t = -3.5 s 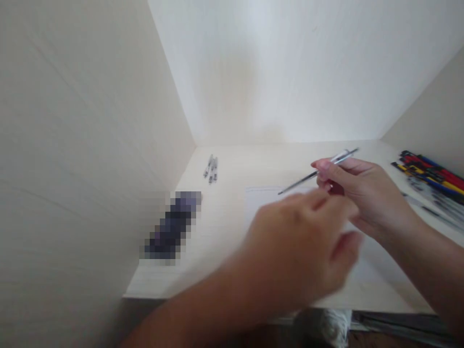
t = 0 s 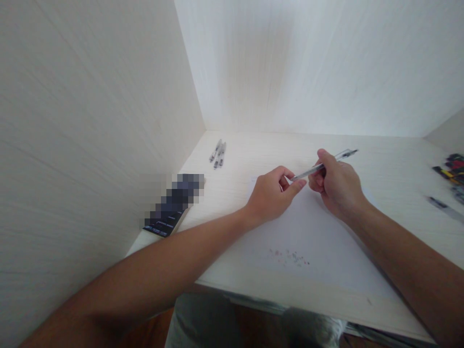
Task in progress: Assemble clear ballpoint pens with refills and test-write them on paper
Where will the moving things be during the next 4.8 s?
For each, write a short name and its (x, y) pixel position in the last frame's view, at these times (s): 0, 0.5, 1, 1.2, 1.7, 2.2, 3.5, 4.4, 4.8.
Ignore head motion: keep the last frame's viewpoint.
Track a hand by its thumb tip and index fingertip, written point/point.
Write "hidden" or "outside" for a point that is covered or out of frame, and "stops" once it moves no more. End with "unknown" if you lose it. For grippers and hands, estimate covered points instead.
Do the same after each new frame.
clear pen upper barrel with clip: (336, 159) (335, 160) (336, 160) (334, 159) (336, 159) (336, 159) (327, 163) (320, 164) (318, 164)
clear pen front grip section: (301, 177) (299, 176) (300, 176) (298, 176) (299, 176) (299, 176) (296, 179) (289, 180) (290, 178)
black ink refill: (315, 170) (314, 169) (314, 170) (313, 169) (314, 169) (315, 169) (309, 173) (300, 175) (299, 173)
black pen plunger: (353, 152) (352, 153) (352, 154) (351, 154) (352, 154) (349, 153) (347, 155) (337, 157) (333, 158)
left hand: (307, 181)/(294, 184) (305, 178)/(295, 177) (301, 174)/(297, 181) (299, 172)/(296, 186) (302, 180)/(293, 179) (298, 171)/(294, 189) (306, 181)/(295, 185) (302, 179)/(292, 175) (291, 169)/(292, 174)
right hand: (316, 146)/(324, 173) (314, 149)/(322, 174) (316, 147)/(323, 172) (314, 148)/(321, 173) (317, 147)/(322, 173) (317, 146)/(322, 170) (315, 144)/(317, 173) (303, 153)/(300, 172) (297, 161)/(301, 174)

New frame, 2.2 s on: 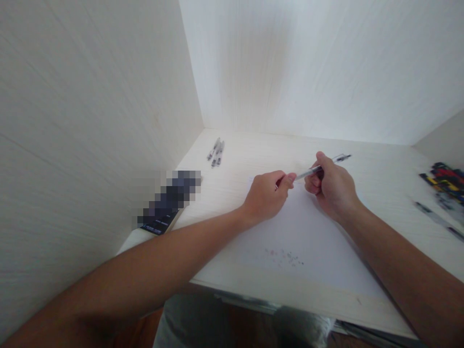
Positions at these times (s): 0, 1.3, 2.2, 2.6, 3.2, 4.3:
clear pen upper barrel with clip: (332, 162) (325, 166) (318, 166) (316, 166) (318, 167) (328, 163)
clear pen front grip section: (296, 178) (293, 180) (286, 181) (287, 179) (283, 181) (281, 184)
black ink refill: (312, 171) (306, 175) (298, 177) (297, 175) (296, 174) (292, 179)
black pen plunger: (347, 157) (345, 158) (336, 160) (331, 160) (332, 161) (340, 159)
left hand: (295, 173)/(291, 190) (303, 183)/(292, 187) (299, 180)/(290, 177) (289, 170)/(289, 175) (289, 172)/(290, 178) (287, 180)/(286, 187)
right hand: (315, 149)/(319, 172) (313, 147)/(314, 175) (301, 155)/(297, 174) (295, 162)/(298, 176) (296, 162)/(299, 173) (319, 144)/(312, 165)

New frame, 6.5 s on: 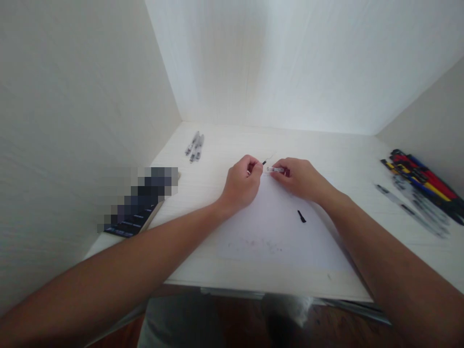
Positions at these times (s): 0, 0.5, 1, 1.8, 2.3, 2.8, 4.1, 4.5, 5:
clear pen front grip section: (252, 171) (253, 171) (254, 171) (255, 174) (256, 177) stops
black ink refill: (262, 163) (264, 163) (266, 163) (282, 157) (292, 162) (295, 159) (306, 237) stops
left hand: (258, 165)/(259, 173) (260, 164)/(260, 173) (262, 161)/(264, 174) (255, 168)/(266, 169) (263, 167)/(265, 161) (266, 167)/(264, 161) (262, 170)/(264, 164) stops
right hand: (273, 172)/(273, 175) (268, 169)/(268, 168) (269, 158)/(272, 164) (286, 149)/(286, 153) (289, 144)/(297, 158) (290, 135)/(293, 157) (288, 244)/(288, 254) stops

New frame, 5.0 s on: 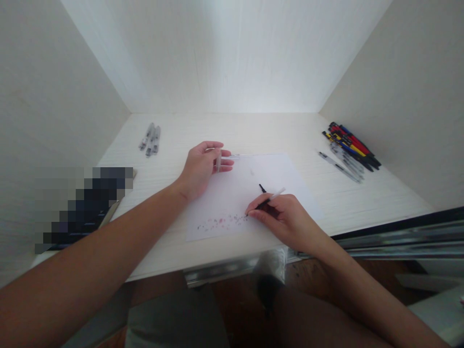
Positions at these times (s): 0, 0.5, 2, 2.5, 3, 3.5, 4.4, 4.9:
clear pen front grip section: (218, 162) (218, 163) (218, 163) (218, 163) (243, 184) (252, 195) stops
black ink refill: (265, 202) (265, 202) (266, 201) (266, 201) (286, 183) (290, 182) (283, 186) (272, 189)
left hand: (223, 153)/(223, 147) (223, 154)/(223, 146) (224, 156)/(224, 147) (225, 157)/(224, 148) (259, 173)/(256, 166) (267, 192)/(263, 187) (267, 196)/(265, 189) (269, 195)/(265, 189)
right hand: (250, 211)/(251, 219) (250, 211)/(251, 220) (253, 211)/(250, 213) (252, 212)/(249, 214) (274, 186)/(277, 184) (279, 182)/(279, 183) (268, 191)/(269, 190) (272, 188)/(271, 177)

